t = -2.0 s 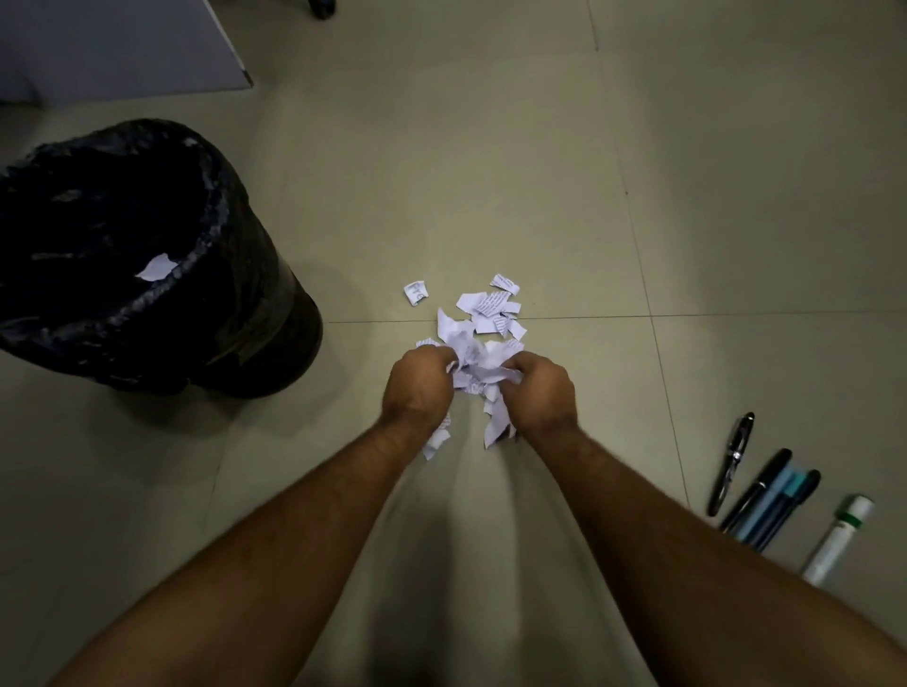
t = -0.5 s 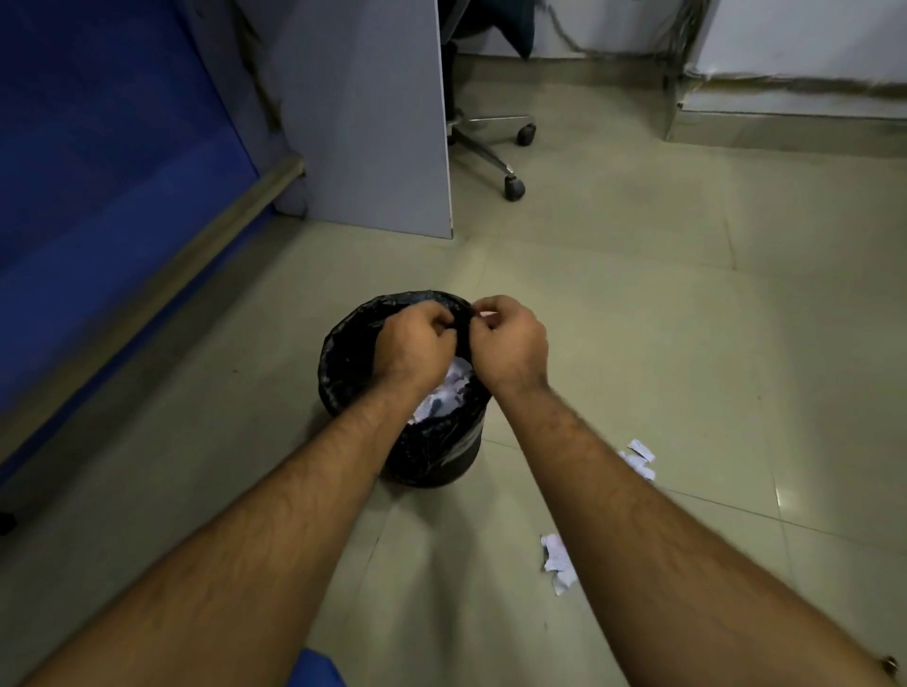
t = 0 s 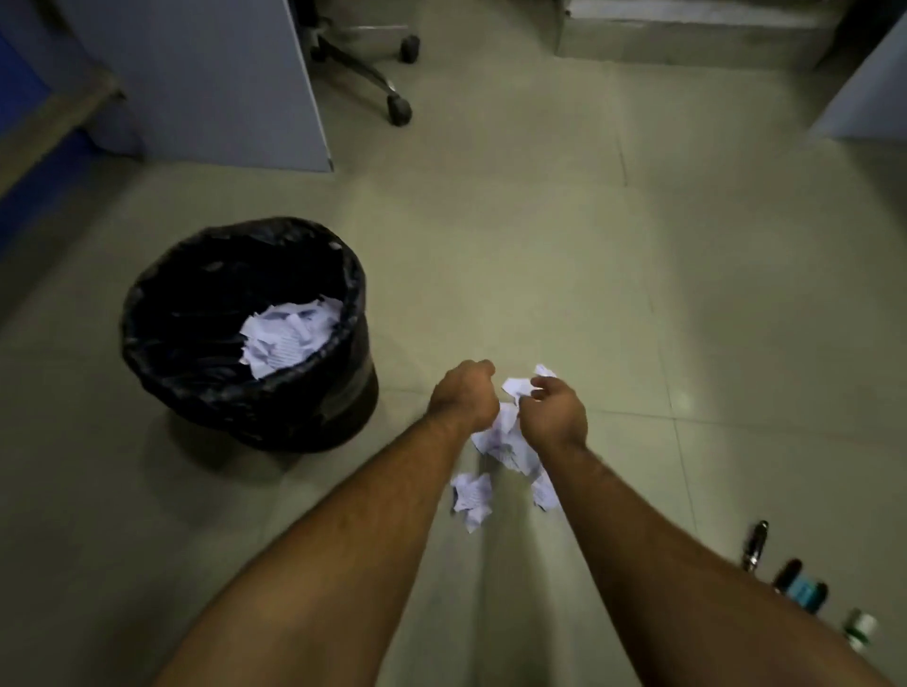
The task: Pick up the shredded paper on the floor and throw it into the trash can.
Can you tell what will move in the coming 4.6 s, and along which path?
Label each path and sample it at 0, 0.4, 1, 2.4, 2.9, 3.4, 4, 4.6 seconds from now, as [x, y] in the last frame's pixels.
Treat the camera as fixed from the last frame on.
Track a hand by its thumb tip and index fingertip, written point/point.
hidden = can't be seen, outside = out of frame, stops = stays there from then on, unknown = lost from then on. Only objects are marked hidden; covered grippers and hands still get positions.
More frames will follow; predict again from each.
shredded white paper: [506, 439] [511, 431] [522, 464] [274, 256] [508, 491] [508, 491] [508, 491] [515, 465]
left hand: [482, 392]/[490, 373] [504, 416]/[498, 395] [525, 481]/[531, 448] [258, 261]/[241, 281] [282, 273]/[293, 274] [495, 527]/[489, 497] [479, 609]/[468, 572] [503, 477]/[480, 467]
right hand: [526, 399]/[519, 391] [518, 438]/[524, 397] [540, 477]/[535, 463] [250, 253]/[271, 279] [333, 245]/[323, 235] [519, 479]/[519, 465] [531, 551]/[534, 513] [530, 487]/[544, 456]

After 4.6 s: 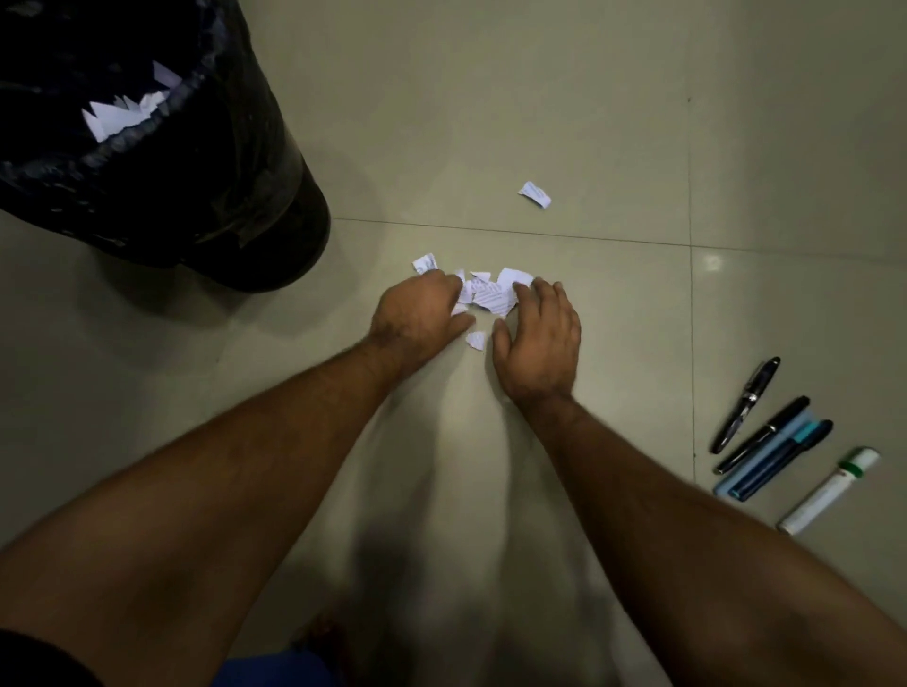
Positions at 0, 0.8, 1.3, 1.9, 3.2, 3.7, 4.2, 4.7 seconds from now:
shredded white paper: [485, 295] [483, 297] [517, 329] [509, 325] outside [142, 78] [142, 78] [475, 349]
left hand: [473, 311]/[448, 302] [488, 314]/[469, 267] [497, 374]/[510, 319] [504, 340]/[506, 311] outside outside [440, 244]/[443, 222] [461, 361]/[456, 353]
right hand: [505, 323]/[526, 290] [493, 305]/[498, 273] [510, 379]/[534, 314] [511, 337]/[511, 318] outside outside [472, 212]/[470, 200] [481, 339]/[496, 314]

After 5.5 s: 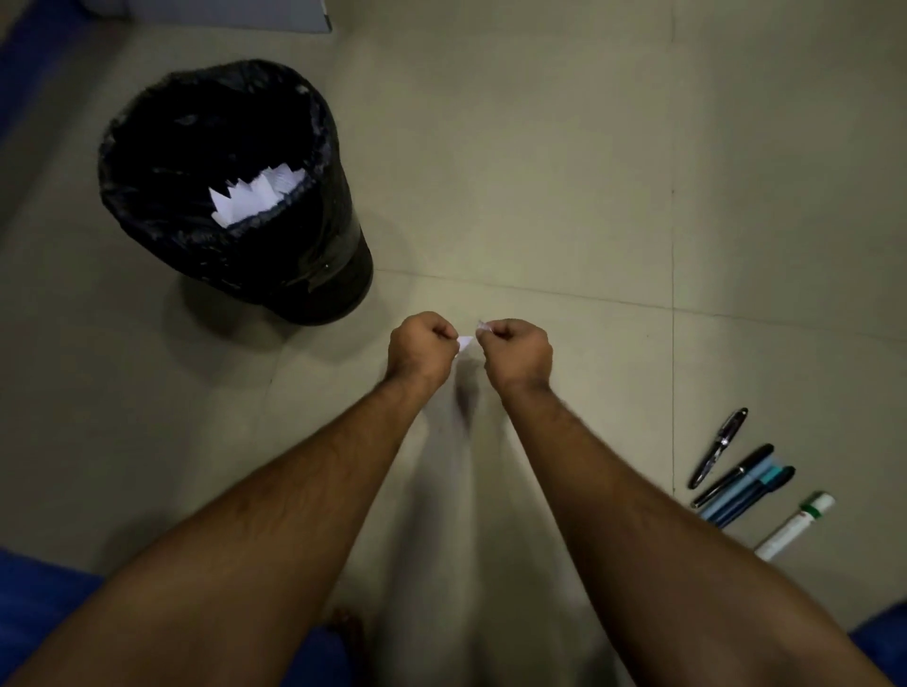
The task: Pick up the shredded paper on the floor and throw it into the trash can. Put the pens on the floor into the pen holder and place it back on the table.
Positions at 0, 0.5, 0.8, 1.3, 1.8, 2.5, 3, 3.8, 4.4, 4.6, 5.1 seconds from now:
shredded white paper: [468, 339] [300, 151] [139, 212] [139, 212] [139, 212] [139, 212] [139, 212] [139, 212] [139, 212] [139, 212] hidden
black lined trash can: [238, 191] [238, 191] [259, 200] [162, 220] [138, 221] [182, 249] stops
left hand: [467, 338]/[457, 342] [238, 114]/[230, 106] [150, 212]/[140, 189] [49, 237]/[51, 241] outside/[8, 175] unknown
right hand: [481, 325]/[479, 331] [254, 121]/[274, 142] [269, 191]/[287, 148] [136, 213]/[153, 172] [91, 150]/[109, 134] unknown

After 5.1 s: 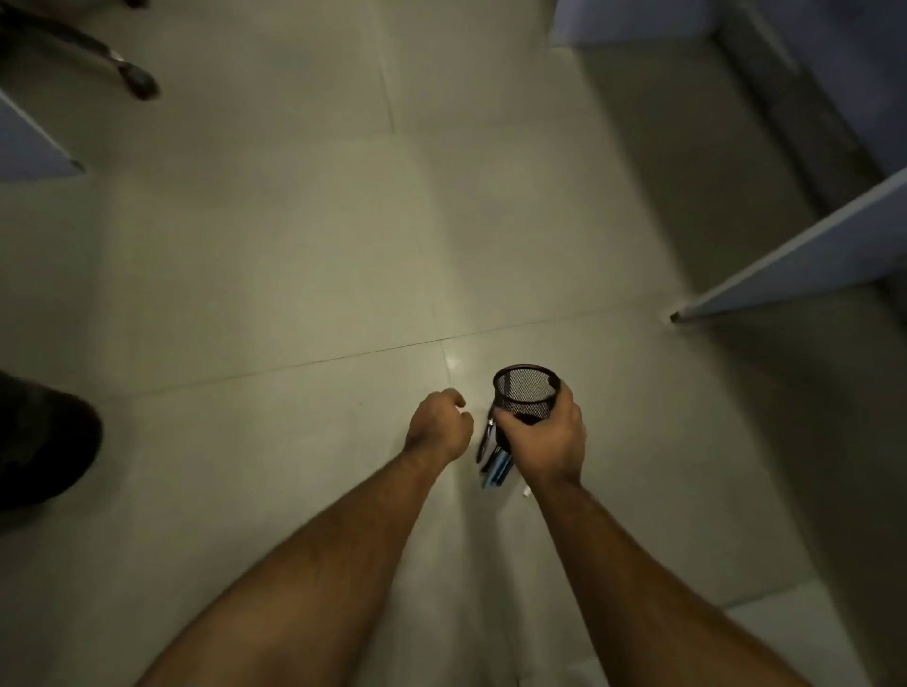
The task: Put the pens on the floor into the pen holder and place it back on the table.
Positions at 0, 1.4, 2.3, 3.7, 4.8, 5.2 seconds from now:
black mesh pen holder: [524, 402] [562, 416] [571, 424] [556, 402] [569, 409] [557, 400]
black pen with silver trim: [485, 436] [522, 377] [576, 405] [565, 385] [583, 390] [573, 384]
plain black pen: hidden [504, 449] [505, 450] [544, 373] [579, 395] [567, 390]
light blue pen: [492, 469] [492, 469] [492, 469] [492, 469] [519, 432] [547, 370]
left hand: [464, 414]/[461, 404] [531, 371]/[523, 364] [513, 427]/[510, 424] [541, 348]/[535, 342] [518, 430]/[510, 424] [544, 363]/[541, 359]
right hand: [494, 408]/[546, 382] [541, 420]/[592, 403] [549, 426]/[591, 408] [535, 408]/[582, 390] [548, 411]/[590, 397] [535, 404]/[580, 389]

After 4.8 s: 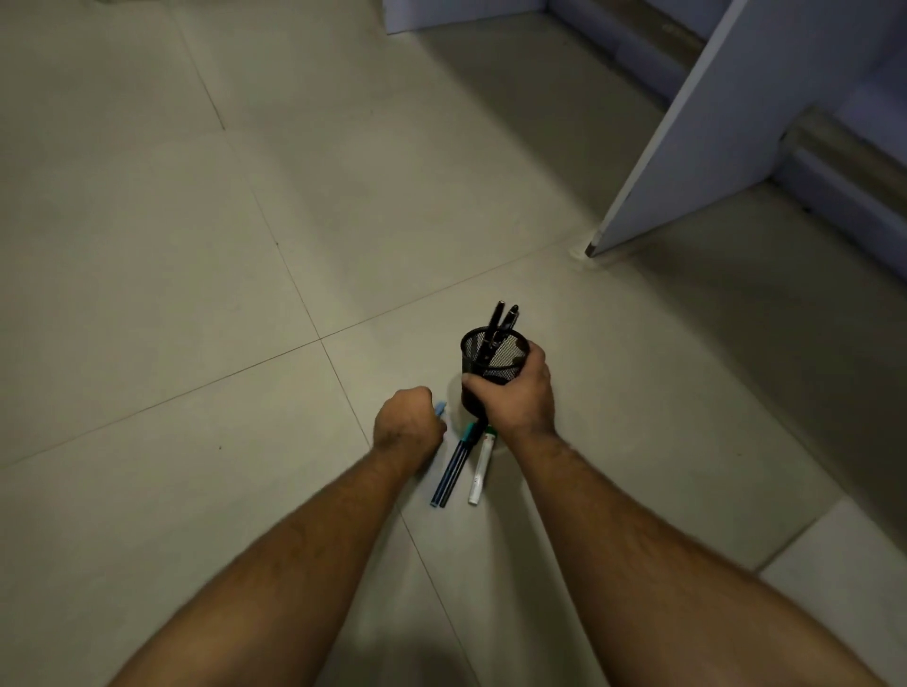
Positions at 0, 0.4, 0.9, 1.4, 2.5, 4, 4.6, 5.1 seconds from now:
black mesh pen holder: [495, 368] [476, 362] [474, 367] [463, 365] [513, 371] [527, 380] [536, 376] [512, 376]
black pen with silver trim: [502, 336] [487, 332] [485, 335] [472, 332] [517, 336] [547, 366] [563, 360] [533, 356]
plain black pen: [490, 331] [474, 329] [470, 332] [458, 328] [508, 329] [537, 349] [553, 340] [522, 338]
light blue pen: [437, 415] [423, 292] [415, 306] [428, 317] [497, 341] [521, 338] [539, 334] [507, 333]
dark pen with teal cap: [452, 466] [452, 466] [452, 466] [452, 466] [453, 327] [514, 356] [531, 343] [500, 342]
slim black capped pen: [461, 465] [461, 465] [461, 465] [461, 465] [461, 465] [472, 309] [523, 337] [491, 337]
white marker with green cap: [482, 466] [482, 466] [482, 466] [482, 466] [482, 466] [482, 466] [484, 456] [434, 325]
left hand: [441, 418]/[429, 413] [435, 304]/[427, 298] [420, 287]/[409, 284] [424, 295]/[415, 296] [454, 306]/[448, 304] [468, 307]/[463, 306] [507, 445]/[487, 435] [445, 329]/[436, 319]
right hand: [464, 375]/[515, 344] [446, 370]/[499, 339] [447, 374]/[500, 341] [437, 375]/[488, 337] [484, 376]/[537, 349] [497, 385]/[550, 358] [508, 380]/[559, 357] [482, 382]/[532, 351]

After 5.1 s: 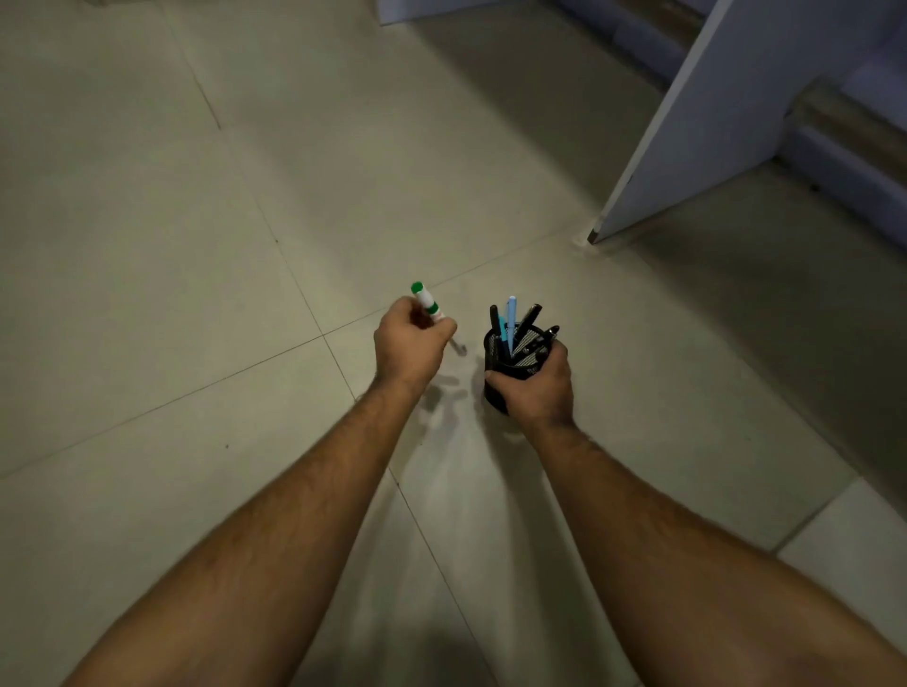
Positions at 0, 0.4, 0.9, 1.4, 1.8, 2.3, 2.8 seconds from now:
black mesh pen holder: [517, 365] [497, 363] [467, 288] hidden hidden hidden hidden
black pen with silver trim: [537, 344] [516, 335] [499, 252] hidden hidden hidden hidden
plain black pen: [526, 326] [503, 316] [480, 227] hidden hidden hidden hidden
light blue pen: [510, 322] [487, 309] [460, 222] hidden hidden hidden hidden
dark pen with teal cap: [503, 331] [477, 315] [441, 220] hidden hidden hidden hidden
slim black capped pen: [495, 326] [466, 308] [429, 209] hidden hidden hidden hidden
white marker with green cap: [437, 316] [479, 342] [448, 252] hidden hidden hidden hidden
left hand: [448, 320]/[438, 310] [484, 340]/[477, 319] [369, 285]/[373, 272] unknown
right hand: [487, 372]/[536, 339] [466, 368]/[509, 334] [436, 305]/[489, 259] unknown

